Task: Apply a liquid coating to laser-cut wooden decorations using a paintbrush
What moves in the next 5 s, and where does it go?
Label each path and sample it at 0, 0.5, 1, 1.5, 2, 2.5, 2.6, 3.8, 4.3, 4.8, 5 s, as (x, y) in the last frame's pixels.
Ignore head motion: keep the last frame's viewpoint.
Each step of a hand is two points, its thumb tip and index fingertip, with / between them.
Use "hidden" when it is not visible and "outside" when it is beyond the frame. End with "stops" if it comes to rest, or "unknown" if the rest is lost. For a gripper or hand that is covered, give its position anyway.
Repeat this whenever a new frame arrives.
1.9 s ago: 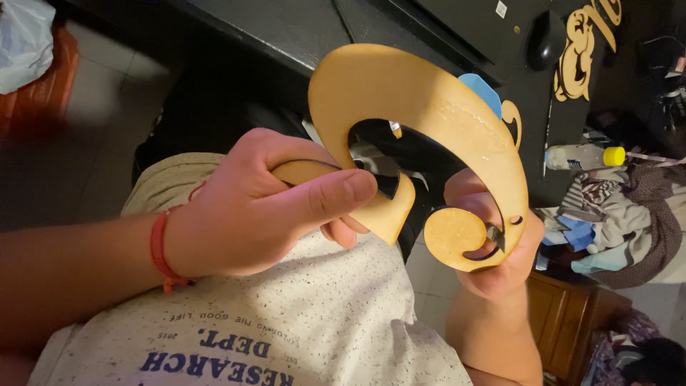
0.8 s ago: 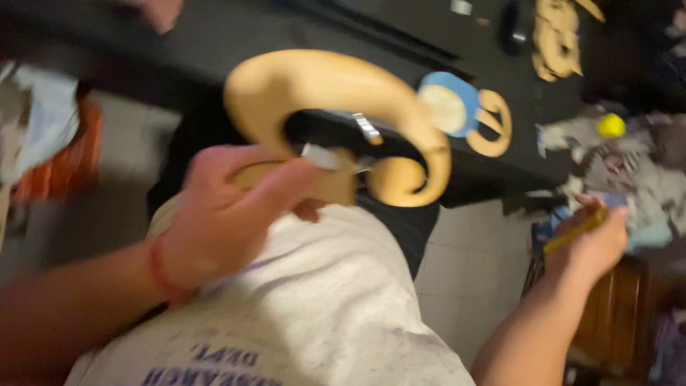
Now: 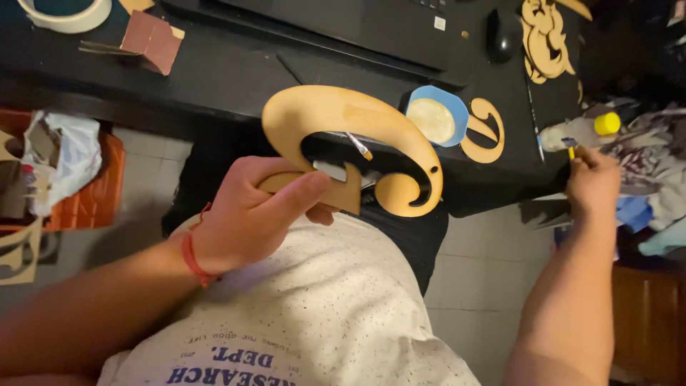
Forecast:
large wooden letter G: (356, 114) (366, 120) (338, 108) (360, 124) (358, 131) (354, 127) (362, 141) (305, 113) (242, 70) (262, 84) (262, 81)
yellow utility knife: (572, 157) (571, 174) (571, 174) (571, 174) (571, 174) (571, 174) (571, 174) (571, 174) hidden hidden hidden
black-handled flat paintbrush: (322, 105) (322, 105) (322, 105) (322, 105) (322, 105) (322, 105) (322, 105) (322, 105) (339, 101) (361, 95) (350, 104)
left hand: (324, 177)/(341, 191) (327, 185)/(344, 195) (306, 176)/(320, 200) (326, 181)/(327, 210) (329, 195)/(332, 215) (323, 192)/(329, 217) (326, 196)/(331, 222) (290, 186)/(277, 214) (230, 123)/(246, 155) (251, 120)/(262, 149) (249, 114)/(258, 148)
right hand: (576, 163)/(573, 164) (506, 209)/(457, 193) (467, 205)/(424, 203) (444, 185)/(427, 193) (466, 171)/(451, 205) (470, 198)/(456, 214) (470, 199)/(457, 219) (429, 176)/(412, 186) (344, 117)/(347, 115) (359, 114)/(381, 106) (330, 121)/(338, 122)

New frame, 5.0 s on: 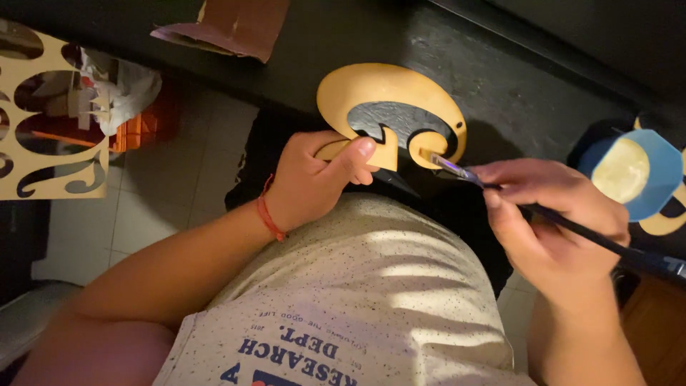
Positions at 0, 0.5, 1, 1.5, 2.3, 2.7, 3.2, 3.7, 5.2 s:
large wooden letter G: (392, 88) (389, 83) (388, 87) (388, 86) (384, 88) (386, 87) (385, 92) (384, 93) (422, 103)
black-handled flat paintbrush: (557, 218) (564, 196) (555, 203) (552, 184) (546, 157) (551, 148) (573, 174) (564, 119) outside
left hand: (366, 141)/(363, 183) (370, 137)/(371, 170) (369, 137)/(371, 170) (370, 138)/(369, 174) (367, 139)/(363, 176) (369, 138)/(365, 175) (366, 138)/(364, 174) (366, 140)/(363, 177) (378, 165)/(376, 188)
right hand: (488, 190)/(503, 200) (511, 180)/(526, 192) (503, 192)/(524, 194) (499, 185)/(516, 185) (503, 170)/(517, 161) (516, 164)/(532, 158) (537, 183)/(538, 174) (517, 136)/(549, 120) outside

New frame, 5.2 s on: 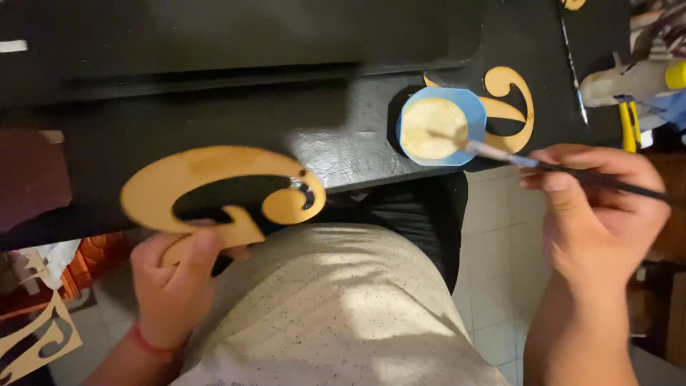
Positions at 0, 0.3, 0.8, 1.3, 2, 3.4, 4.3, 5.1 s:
large wooden letter G: (223, 164) (254, 136) (254, 138) (275, 155) (269, 162) (287, 254) (291, 323) (290, 353)
black-handled flat paintbrush: (568, 173) (547, 146) (551, 146) (564, 129) (349, 142) (489, 332) (516, 318) (490, 334)
left hand: (208, 235)/(224, 250) (239, 206)/(264, 226) (240, 204)/(269, 227) (262, 216)/(278, 236) (267, 218)/(278, 234) (248, 314)/(273, 306) (251, 377)/(281, 362) outside/(283, 385)
right hand: (549, 170)/(569, 162) (495, 142)/(503, 144) (512, 138)/(528, 139) (574, 117)/(573, 124) (326, 143)/(342, 141) (518, 341)/(510, 332) (561, 341)/(554, 324) (534, 364)/(534, 338)

